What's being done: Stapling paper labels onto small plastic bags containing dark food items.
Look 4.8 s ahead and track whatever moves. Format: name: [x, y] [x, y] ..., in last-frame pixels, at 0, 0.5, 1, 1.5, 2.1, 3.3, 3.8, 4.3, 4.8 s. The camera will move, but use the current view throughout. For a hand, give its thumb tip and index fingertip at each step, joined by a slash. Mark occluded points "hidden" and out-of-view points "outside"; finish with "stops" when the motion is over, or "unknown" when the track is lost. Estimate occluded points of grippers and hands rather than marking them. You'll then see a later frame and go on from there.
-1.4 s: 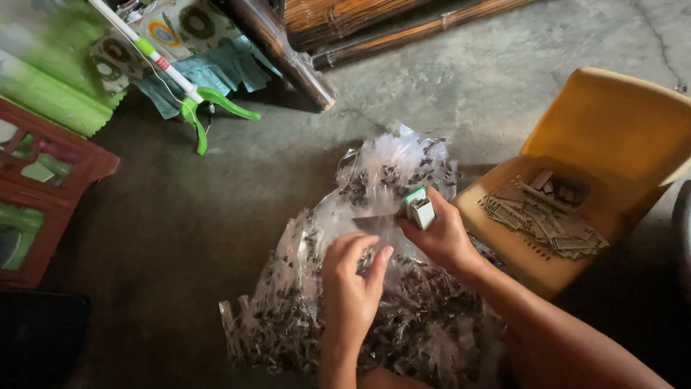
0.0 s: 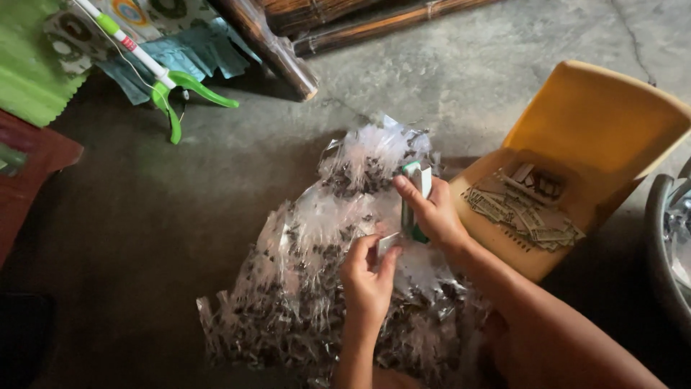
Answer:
green and white stapler: [416, 192] [425, 191] [403, 208] [390, 224] [399, 215] hidden [682, 219] [519, 222] [433, 209]
paper label with small plastic bags attached: [389, 244] [383, 238] [367, 238] [362, 245] [398, 266] outside hidden hidden hidden
left hand: [398, 249]/[387, 241] [381, 242]/[373, 241] [391, 247]/[344, 224] [353, 252]/[353, 239] [382, 251]/[362, 225] unknown
right hand: [398, 185]/[407, 200] [401, 195]/[407, 194] [387, 230]/[390, 212] [383, 235]/[385, 222] [393, 219]/[391, 208] outside [676, 232]/[689, 217] [520, 241]/[536, 221] [419, 236]/[428, 213]

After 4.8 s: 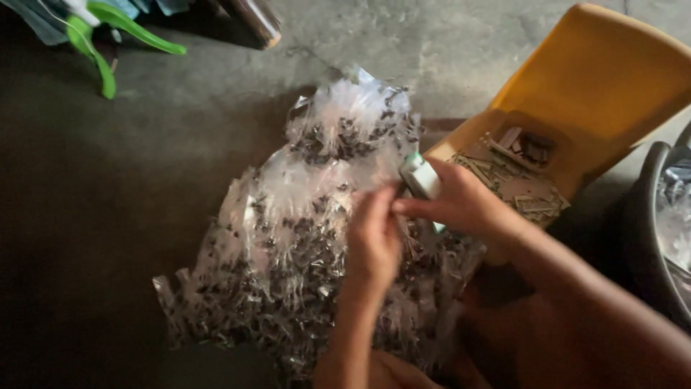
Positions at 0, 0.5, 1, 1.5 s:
green and white stapler: [421, 182] [461, 142] [460, 143] [420, 175]
printed paper label strip: [402, 194] [414, 159] [418, 163] [366, 195]
small plastic bag of dark food: hidden hidden [349, 188] [375, 187]
left hand: [394, 207]/[397, 187] [355, 169]/[358, 178] [352, 189]/[343, 186] [395, 249]/[363, 230]
right hand: [405, 214]/[415, 186] [433, 161]/[441, 144] [439, 163]/[447, 148] [395, 195]/[403, 174]

